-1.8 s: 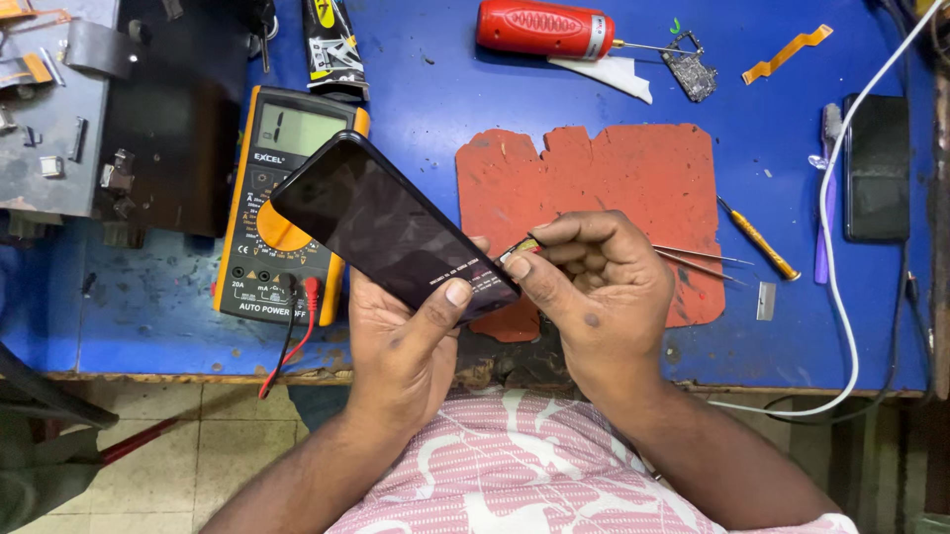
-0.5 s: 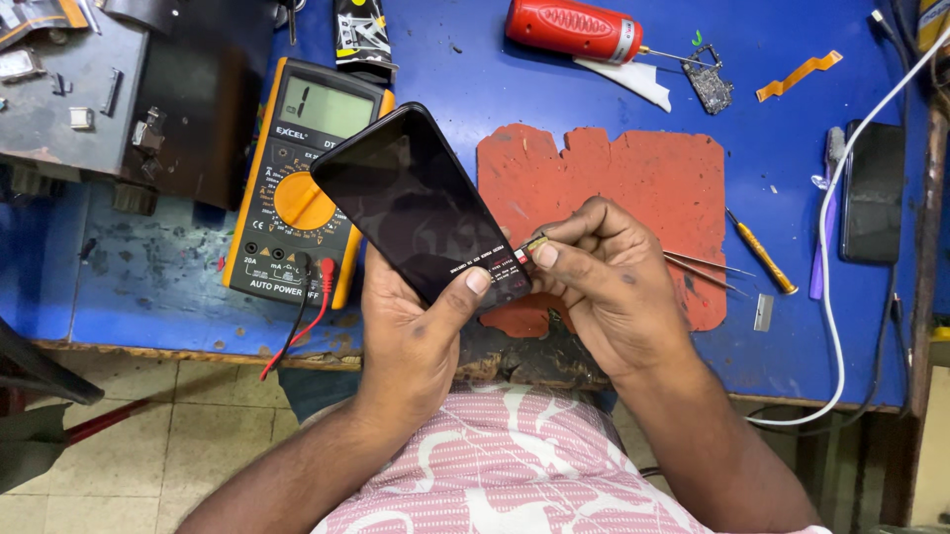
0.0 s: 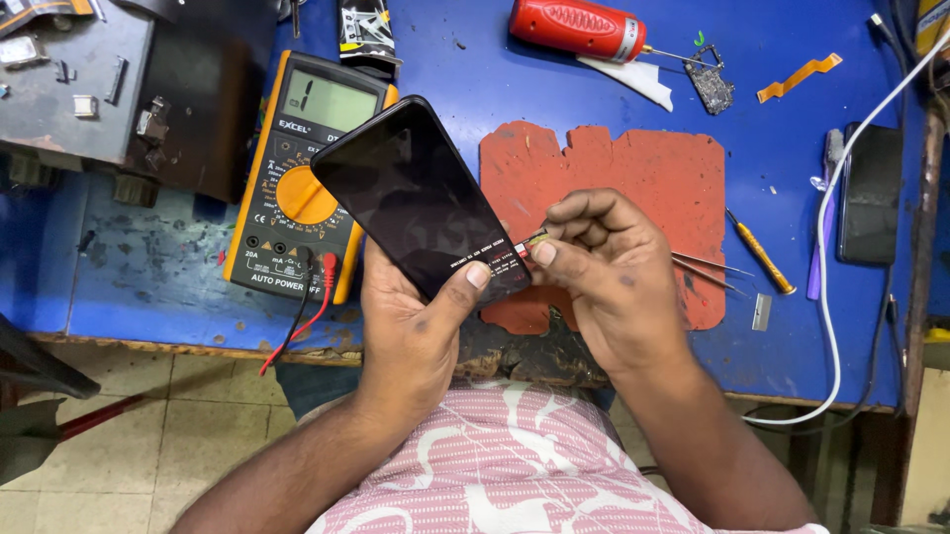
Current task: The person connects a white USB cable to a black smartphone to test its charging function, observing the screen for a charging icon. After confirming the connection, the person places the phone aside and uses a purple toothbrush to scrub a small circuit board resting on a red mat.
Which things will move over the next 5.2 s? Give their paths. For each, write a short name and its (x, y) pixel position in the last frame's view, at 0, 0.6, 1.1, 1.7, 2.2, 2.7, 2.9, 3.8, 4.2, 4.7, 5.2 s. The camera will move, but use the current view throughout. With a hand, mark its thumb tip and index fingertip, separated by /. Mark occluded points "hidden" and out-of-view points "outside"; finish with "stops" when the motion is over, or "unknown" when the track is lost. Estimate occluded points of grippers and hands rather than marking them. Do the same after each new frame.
black smartphone: (419, 203) (413, 221) (417, 218) (422, 229) (409, 226) (394, 219) (547, 261) (516, 274) (515, 252) (574, 227) (607, 183)
white USB cable: (833, 334) (833, 334) (833, 334) (833, 334) (833, 334) (833, 334) (833, 334) (833, 334) (840, 359) stops
small SIM card tray: (531, 243) (527, 246) (526, 247) (531, 254) (517, 262) hidden hidden hidden hidden hidden hidden
left hand: (478, 267)/(437, 207) (477, 277)/(465, 221) (474, 276)/(445, 207) (481, 281)/(464, 232) (474, 283)/(474, 241) (467, 277)/(460, 228) (547, 321)/(548, 241) (319, 234)/(526, 172) (380, 193)/(544, 174) (474, 120)/(640, 118) (498, 55)/(680, 73)
right hand: (546, 248)/(554, 214) (545, 254)/(552, 232) (547, 250)/(553, 230) (542, 255)/(550, 232) (530, 269)/(533, 253) (528, 297)/(510, 267) (614, 269)/(617, 194) (597, 334)/(589, 299) (610, 313)/(636, 286) (614, 350)/(612, 327) (611, 331)/(613, 306)

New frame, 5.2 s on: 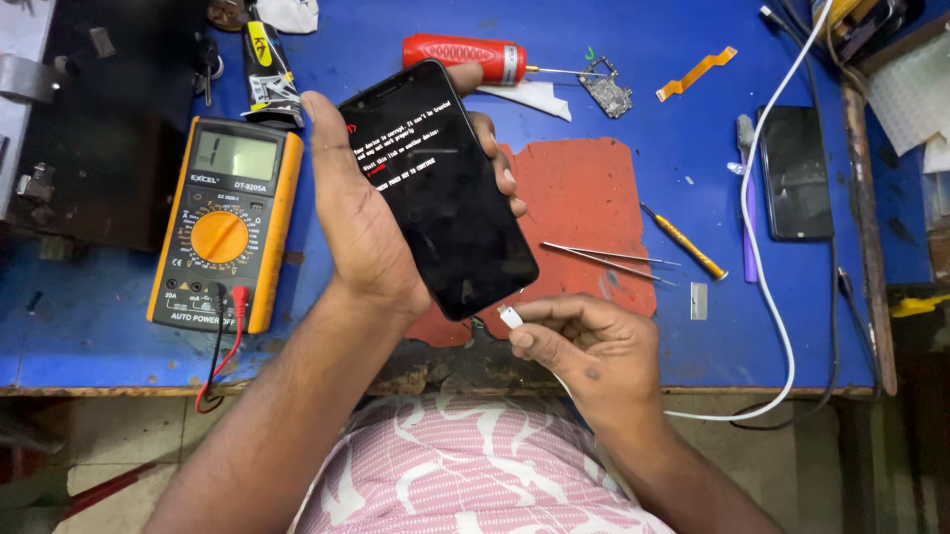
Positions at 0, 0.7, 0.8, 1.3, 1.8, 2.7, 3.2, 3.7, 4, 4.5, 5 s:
black smartphone: (436, 190) (434, 193) (435, 191) (432, 193) (427, 190) (418, 190) (419, 197) (423, 203) (423, 202) (390, 199) (381, 210)
left hand: (293, 99)/(474, 84) (297, 109)/(458, 90) (293, 111)/(459, 90) (288, 115)/(460, 89) (275, 137)/(437, 86) (299, 138)/(367, 57) (311, 123)/(385, 131) (318, 134)/(395, 138) (312, 134)/(389, 131) (277, 155)/(324, 89) (278, 174)/(313, 103)
right hand: (524, 334)/(525, 309) (516, 325)/(515, 303) (518, 320)/(524, 297) (521, 320)/(554, 310) (528, 310)/(571, 311) (511, 308)/(537, 290) (553, 284)/(561, 261) (508, 281)/(520, 258) (512, 286)/(519, 249) (512, 288)/(518, 263) (505, 295)/(518, 273)

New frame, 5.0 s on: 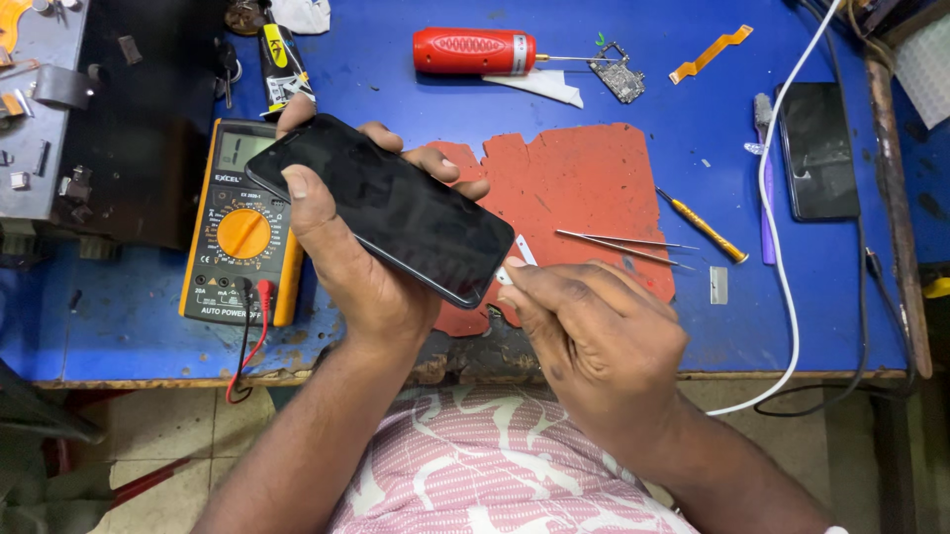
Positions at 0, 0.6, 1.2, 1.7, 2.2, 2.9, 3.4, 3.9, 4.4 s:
black smartphone: (383, 211) (443, 204) (560, 141) (617, 18) (543, 97) (513, 163) (599, 97) (580, 98) (464, 9)
white USB cable: (793, 316) (780, 319) (810, 305) (789, 159) (769, 218) (757, 217) (771, 204) (770, 209) (777, 226)
left hand: (280, 178)/(314, 109) (331, 197)/(384, 73) (439, 18)/outside outside (654, 187)/(737, 127) outside (524, 35)/outside (562, 87)/(566, 95) outside
right hand: (507, 291)/(519, 268) (581, 259)/(525, 257) (667, 173)/(539, 119) outside/(572, 1) (621, 77)/(554, 65) (573, 121)/(478, 161) (687, 48)/(561, 57) (664, 46)/(540, 80) (546, 161)/(538, 169)

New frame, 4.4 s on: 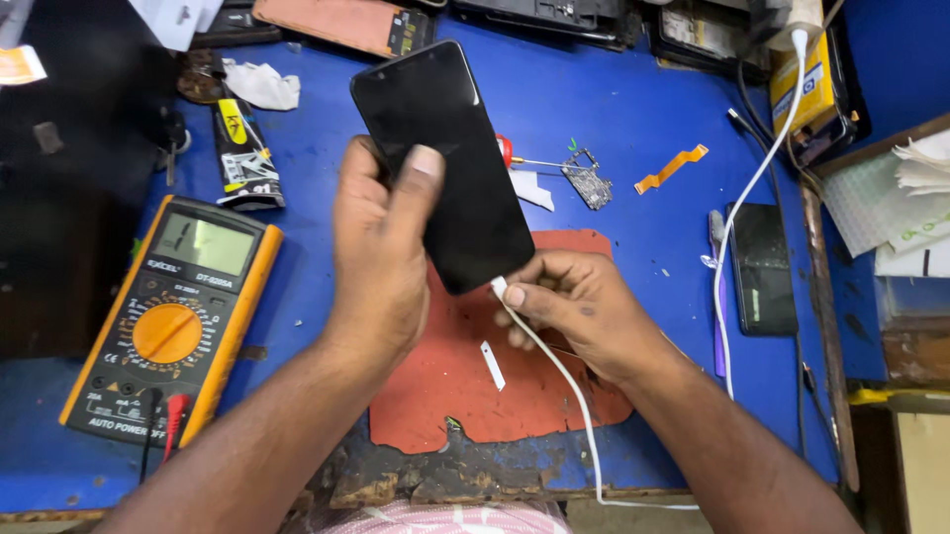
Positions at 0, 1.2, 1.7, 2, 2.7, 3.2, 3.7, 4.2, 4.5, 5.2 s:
black smartphone: (442, 168) (395, 179) (403, 184) (415, 190) (432, 194) (435, 194) (431, 198) (458, 184) (471, 187) (494, 212)
white USB cable: (729, 378) (723, 369) (717, 364) (717, 362) (719, 361) (723, 362) (722, 357) (731, 367) (731, 365) (730, 374)
left hand: (428, 145)/(439, 134) (295, 126)/(405, 145) (308, 131)/(417, 145) (329, 139)/(426, 148) (371, 162)/(466, 174) (389, 173)/(468, 174) (405, 194)/(453, 156) (426, 203)/(491, 183) (438, 211)/(483, 216) (491, 206)/(491, 169)
right hand: (512, 290)/(503, 294) (512, 310)/(515, 284) (518, 311)/(528, 285) (530, 309)/(547, 291) (513, 303)/(539, 281) (517, 291)/(542, 298) (517, 293)/(533, 293) (572, 255)/(577, 230) (562, 240)/(537, 229) (528, 268)/(519, 244)

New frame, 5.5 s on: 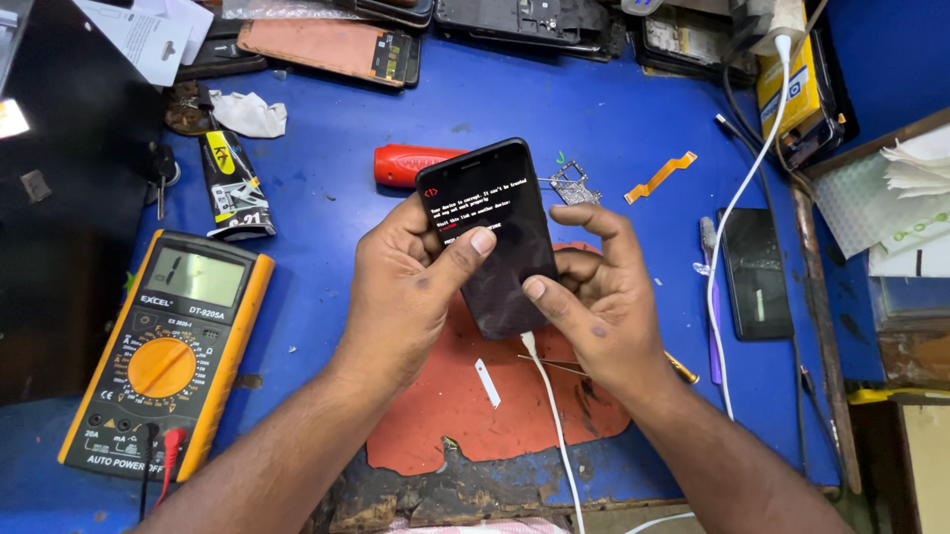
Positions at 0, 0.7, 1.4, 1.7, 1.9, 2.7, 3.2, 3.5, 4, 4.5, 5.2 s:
black smartphone: (488, 239) (486, 250) (486, 249) (495, 252) (491, 251) (480, 261) (483, 255) stops
white USB cable: (726, 393) (707, 397) (710, 398) (701, 411) (712, 405) (712, 402) (733, 392) (736, 387) (723, 391) (721, 388) (749, 395)
left hand: (486, 235)/(485, 198) (483, 239)/(480, 196) (488, 253)/(468, 194) (495, 257)/(474, 199) (487, 245)/(475, 191) (392, 224)/(461, 183) (395, 211)/(461, 164) (395, 208)/(462, 163) (391, 207)/(471, 171) (394, 208)/(466, 168) (402, 193)/(478, 158)
right hand: (534, 285)/(560, 213) (529, 285)/(540, 225) (531, 274)/(538, 216) (483, 325)/(530, 221) (492, 323)/(532, 222) (540, 285)/(539, 237) (551, 282)/(543, 239) (549, 281)/(539, 239) (551, 278)/(542, 240) (554, 277)/(540, 242) (559, 269)/(543, 238)

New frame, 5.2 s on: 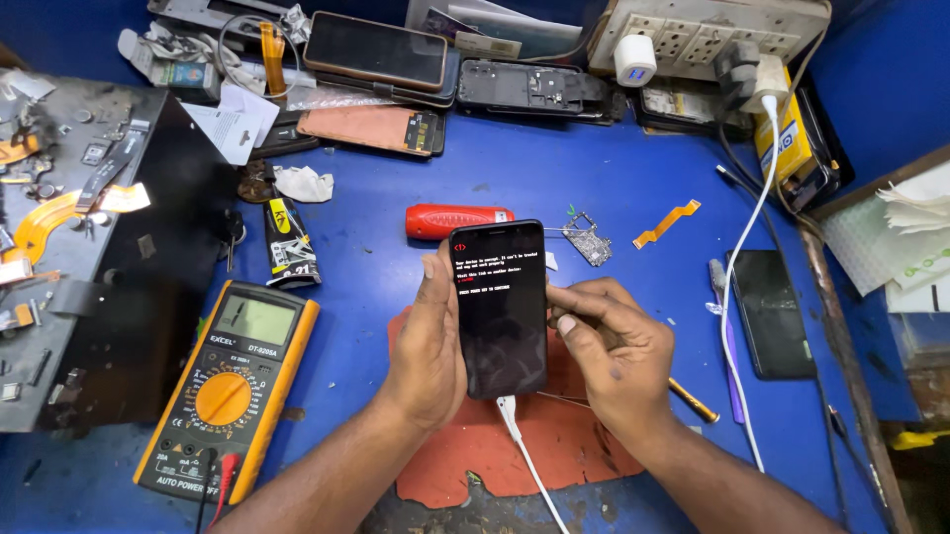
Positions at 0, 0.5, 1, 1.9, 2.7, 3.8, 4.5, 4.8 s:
white USB cable: (750, 433) (742, 422) (739, 424) (735, 424) (727, 425) (722, 426) (720, 428) (715, 430)
left hand: (423, 257)/(487, 226) (420, 257)/(491, 230) (418, 261)/(484, 227) (419, 264)/(477, 227) (419, 265)/(477, 230) (416, 266)/(475, 229) (413, 264)/(480, 232) (396, 253)/(481, 242)

